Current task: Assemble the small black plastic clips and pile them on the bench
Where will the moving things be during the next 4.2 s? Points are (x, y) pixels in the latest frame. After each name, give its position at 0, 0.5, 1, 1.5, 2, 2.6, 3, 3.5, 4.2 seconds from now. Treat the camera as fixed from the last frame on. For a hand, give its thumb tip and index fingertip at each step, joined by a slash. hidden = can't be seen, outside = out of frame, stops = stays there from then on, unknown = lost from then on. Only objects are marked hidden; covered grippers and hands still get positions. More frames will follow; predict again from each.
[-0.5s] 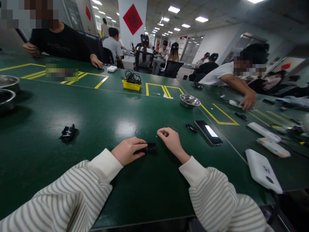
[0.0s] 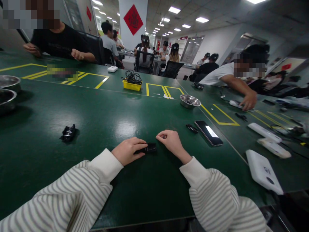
black plastic clip: (148, 149) (147, 148) (147, 148) (147, 147) (154, 145) (186, 142) (192, 134) (192, 134) (192, 131)
left hand: (143, 153)/(148, 147) (143, 152)/(148, 147) (143, 152)/(148, 147) (142, 151)/(147, 146) (151, 148)/(154, 143) (178, 145)/(183, 139) (139, 139)/(140, 127) (99, 134)/(96, 122) (146, 154)/(155, 140)
right hand: (158, 137)/(158, 139) (152, 146)/(151, 148) (150, 148)/(149, 149) (151, 151)/(148, 148) (159, 148)/(155, 146) (184, 146)/(183, 140) (190, 136)/(193, 133) (187, 133)/(188, 131) (153, 144)/(151, 135)

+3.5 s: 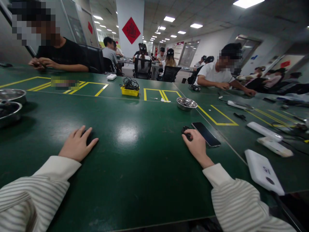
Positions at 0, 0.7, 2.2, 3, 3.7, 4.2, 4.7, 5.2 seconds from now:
left hand: (97, 139)/(95, 128) (143, 158)/(151, 144) (139, 165)/(142, 158) (140, 164)/(146, 155) (141, 165)/(147, 156) (140, 165)/(146, 156) (140, 163)/(146, 153) (141, 161)/(146, 152)
right hand: (183, 136)/(185, 133) (149, 147)/(148, 139) (151, 149)/(150, 149) (154, 144)/(155, 146) (161, 152)/(160, 148) (158, 147)/(160, 144) (168, 152)/(168, 153) (145, 156)/(144, 157)

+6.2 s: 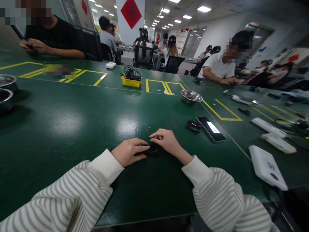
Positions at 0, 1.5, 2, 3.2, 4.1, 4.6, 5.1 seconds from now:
black plastic clip: (150, 149) (148, 150) (148, 149) (147, 148) (148, 148) (163, 145) (194, 141)
left hand: (145, 155)/(150, 148) (146, 155)/(150, 149) (146, 155)/(150, 148) (144, 153)/(148, 147) (144, 153)/(147, 147) (158, 150)/(161, 144) (186, 146)/(191, 140)
right hand: (152, 139)/(151, 138) (150, 151)/(150, 152) (149, 127)/(149, 124) (151, 147)/(150, 149) (153, 153)/(150, 149) (167, 149)/(163, 146) (191, 146)/(194, 138)

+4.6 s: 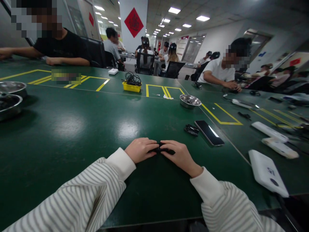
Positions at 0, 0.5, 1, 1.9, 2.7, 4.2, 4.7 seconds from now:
black plastic clip: (191, 131) (191, 131) (191, 131) (138, 142) (143, 140) (141, 153) (141, 153)
black plastic clip: (159, 148) (190, 145) (197, 137) (195, 138) stops
left hand: (156, 153)/(159, 147) (183, 149)/(188, 144) (166, 164)/(174, 154) (137, 144)/(141, 139) (142, 141)/(145, 134) (140, 160)/(144, 149) (140, 159)/(145, 150)
right hand: (164, 152)/(161, 149) (189, 150)/(191, 142) (199, 138)/(199, 134) (144, 147)/(139, 143) (147, 148)/(146, 138) (146, 151)/(145, 152) (145, 155)/(144, 155)

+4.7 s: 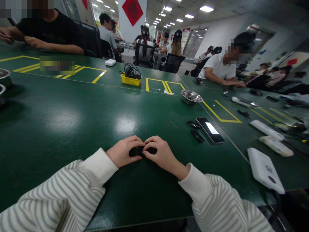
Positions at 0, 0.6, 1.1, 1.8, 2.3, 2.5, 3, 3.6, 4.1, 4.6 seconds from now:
right hand: (145, 152)/(144, 153) (146, 150)/(146, 151) (156, 140)/(157, 139) (163, 147)/(162, 147) (148, 151)/(147, 152) (147, 152)/(146, 153) (146, 152)/(147, 154) (149, 147)/(150, 149) (149, 142)/(149, 142) (153, 145)/(152, 147)

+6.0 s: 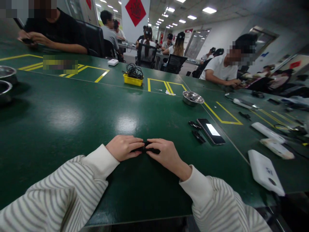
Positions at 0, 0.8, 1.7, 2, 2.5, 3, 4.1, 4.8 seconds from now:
black plastic clip: (146, 147) (84, 138) (84, 127) stops
black plastic clip: (195, 126) (195, 126) (192, 124) (170, 127) (150, 141) (150, 138) (146, 153) (145, 153)
left hand: (141, 151)/(144, 146) (88, 143)/(91, 134) (83, 130)/(85, 117) (107, 136)/(111, 124) (142, 144)/(145, 133) (146, 140)/(147, 131) (142, 155)/(145, 148) (144, 160)/(146, 151)
right hand: (149, 152)/(145, 149) (92, 135)/(94, 136) (193, 126)/(191, 125) (168, 133)/(167, 126) (151, 145)/(149, 133) (146, 146)/(147, 140) (161, 152)/(161, 153) (148, 154)/(146, 155)

